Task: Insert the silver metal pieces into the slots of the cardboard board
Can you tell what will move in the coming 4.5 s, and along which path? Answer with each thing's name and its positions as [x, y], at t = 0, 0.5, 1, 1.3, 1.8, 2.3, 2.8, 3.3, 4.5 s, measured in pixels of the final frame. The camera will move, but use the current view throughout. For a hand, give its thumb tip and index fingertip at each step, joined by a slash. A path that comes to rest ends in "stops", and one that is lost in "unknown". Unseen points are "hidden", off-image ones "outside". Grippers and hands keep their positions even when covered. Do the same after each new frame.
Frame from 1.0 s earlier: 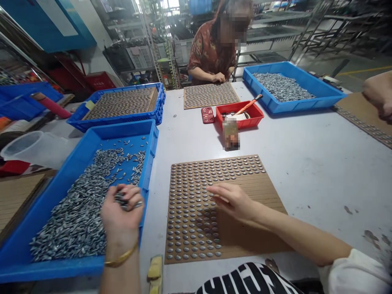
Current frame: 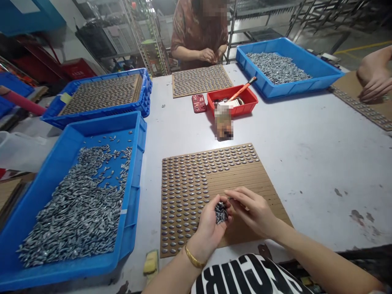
handful of silver metal pieces: [221, 212] [225, 208] [225, 201] [229, 202] [224, 194] [222, 187] [233, 196] [233, 195] [236, 195]
left hand: [220, 196]/[224, 199] [226, 191]/[228, 196] [226, 190]/[230, 188] [231, 188]/[231, 193] [221, 182]/[224, 184] [218, 178]/[220, 177] [234, 182]/[236, 186] [233, 184]/[237, 184] [234, 178]/[239, 185]
right hand: [235, 204]/[224, 197] [233, 198]/[226, 196] [243, 176]/[237, 176] [238, 169]/[232, 170] [240, 173]/[235, 171] [235, 196]/[228, 192] [246, 186]/[238, 184] [248, 169]/[242, 169] [239, 186]/[233, 184]

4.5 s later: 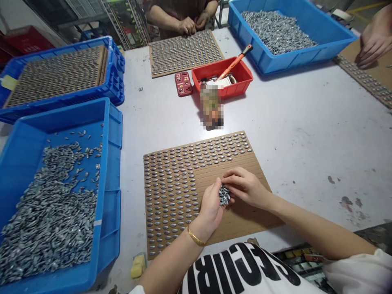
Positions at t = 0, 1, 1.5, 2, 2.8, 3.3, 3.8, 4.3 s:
handful of silver metal pieces: [224, 196] [227, 191] stops
silver oval metal piece: hidden hidden hidden [232, 178] [240, 172] [243, 155] [243, 152] [244, 152]
left hand: [222, 177]/[228, 183] [234, 178]/[234, 183] [232, 181]/[231, 179] [231, 176]/[230, 179] [233, 180]/[234, 176] stops
right hand: [228, 185]/[221, 183] [240, 180]/[237, 182] [241, 158]/[237, 161] [237, 176]/[233, 175] [245, 173]/[240, 172] [245, 156]/[243, 156] [244, 155]/[243, 157] [248, 155]/[244, 155]

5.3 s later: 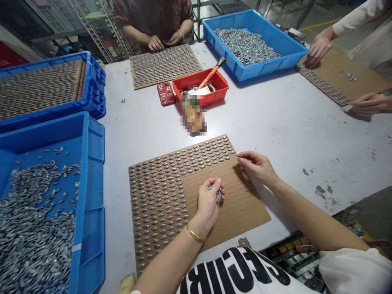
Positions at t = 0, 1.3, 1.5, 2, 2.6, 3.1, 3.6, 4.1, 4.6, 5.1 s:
handful of silver metal pieces: [217, 194] [200, 207] [197, 212] [182, 222] [176, 220] [175, 222] [175, 221] [175, 220] [177, 220] [179, 222]
silver oval metal piece: hidden hidden [205, 196] [189, 206] [183, 180] stops
silver oval metal piece: hidden hidden hidden hidden hidden hidden hidden [181, 205] [189, 186] [191, 177]
left hand: [222, 179]/[220, 182] [206, 194]/[205, 191] [203, 199]/[201, 195] [189, 206]/[189, 204] [175, 204]/[180, 201] [177, 207]/[182, 199] [179, 207]/[181, 205] [181, 208]/[181, 207] [177, 207]/[183, 200] [180, 206]/[187, 200]
right hand: [240, 161]/[237, 158] [241, 157]/[240, 157] [221, 191]/[216, 184] [197, 210]/[188, 210] [185, 181]/[183, 183] [187, 180]/[186, 182] [193, 198]/[190, 197] [185, 205]/[184, 205] [194, 190]/[190, 188] [194, 179]/[193, 180]

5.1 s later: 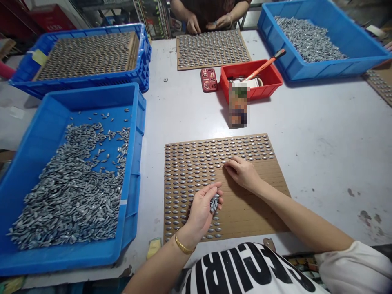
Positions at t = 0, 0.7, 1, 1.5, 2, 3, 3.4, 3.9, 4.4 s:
handful of silver metal pieces: [214, 203] [212, 201] [211, 199] [215, 203] [225, 210] [228, 209] [228, 208] [226, 201] [230, 201]
silver oval metal piece: hidden hidden hidden [223, 190] [234, 169] [231, 163] stops
left hand: [218, 188]/[221, 185] [219, 189]/[218, 187] [220, 188]/[216, 188] [220, 186]/[220, 192] [229, 193]/[232, 201] [236, 194]/[235, 199] [236, 193]/[234, 197] [234, 184]/[231, 188] [237, 187]/[235, 190]
right hand: [228, 167]/[225, 168] [225, 191]/[221, 193] [224, 193]/[213, 188] [230, 192]/[225, 192] [241, 171]/[237, 170] [246, 141]/[238, 134] [251, 108]/[246, 99] [238, 193]/[235, 191] [244, 190]/[243, 192]

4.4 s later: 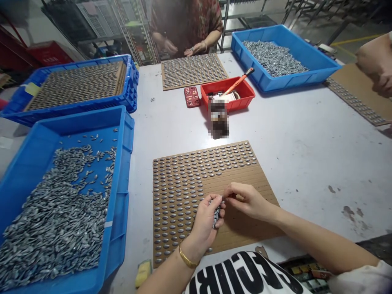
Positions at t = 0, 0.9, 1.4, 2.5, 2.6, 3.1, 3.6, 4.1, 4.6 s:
handful of silver metal pieces: [216, 212] [216, 212] [218, 212] [223, 205] [224, 207] [224, 208] [223, 201] [227, 199] [227, 203]
left hand: [221, 197]/[221, 200] [227, 200]/[223, 204] [227, 200]/[226, 198] [226, 192]/[227, 190] [227, 194]/[228, 191] [232, 193]/[232, 192] [233, 190]/[230, 188] [238, 189]/[233, 188] [229, 190]/[232, 193]
right hand: [228, 199]/[227, 201] [231, 175]/[225, 176] [233, 175]/[226, 176] [241, 176]/[236, 176] [239, 175]/[233, 176] [237, 174]/[231, 173] [237, 179]/[232, 176] [240, 189]/[238, 191] [247, 171]/[243, 172]

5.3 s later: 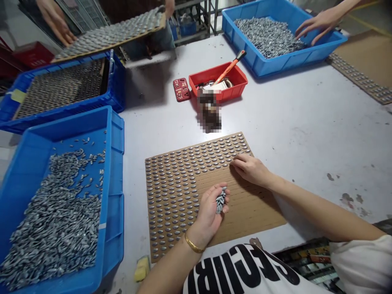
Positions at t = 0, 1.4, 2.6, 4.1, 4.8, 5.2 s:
handful of silver metal pieces: [220, 201] [227, 207] [223, 199] [229, 195] [227, 188] [235, 194]
left hand: [224, 189]/[225, 186] [231, 190]/[232, 195] [230, 186]/[230, 188] [231, 181]/[233, 182] [238, 182]/[236, 187] [239, 183]/[241, 185]
right hand: [236, 165]/[232, 167] [240, 163]/[238, 164] [240, 189]/[233, 190] [232, 187]/[233, 191] [242, 185]/[235, 183] [246, 178]/[242, 180]

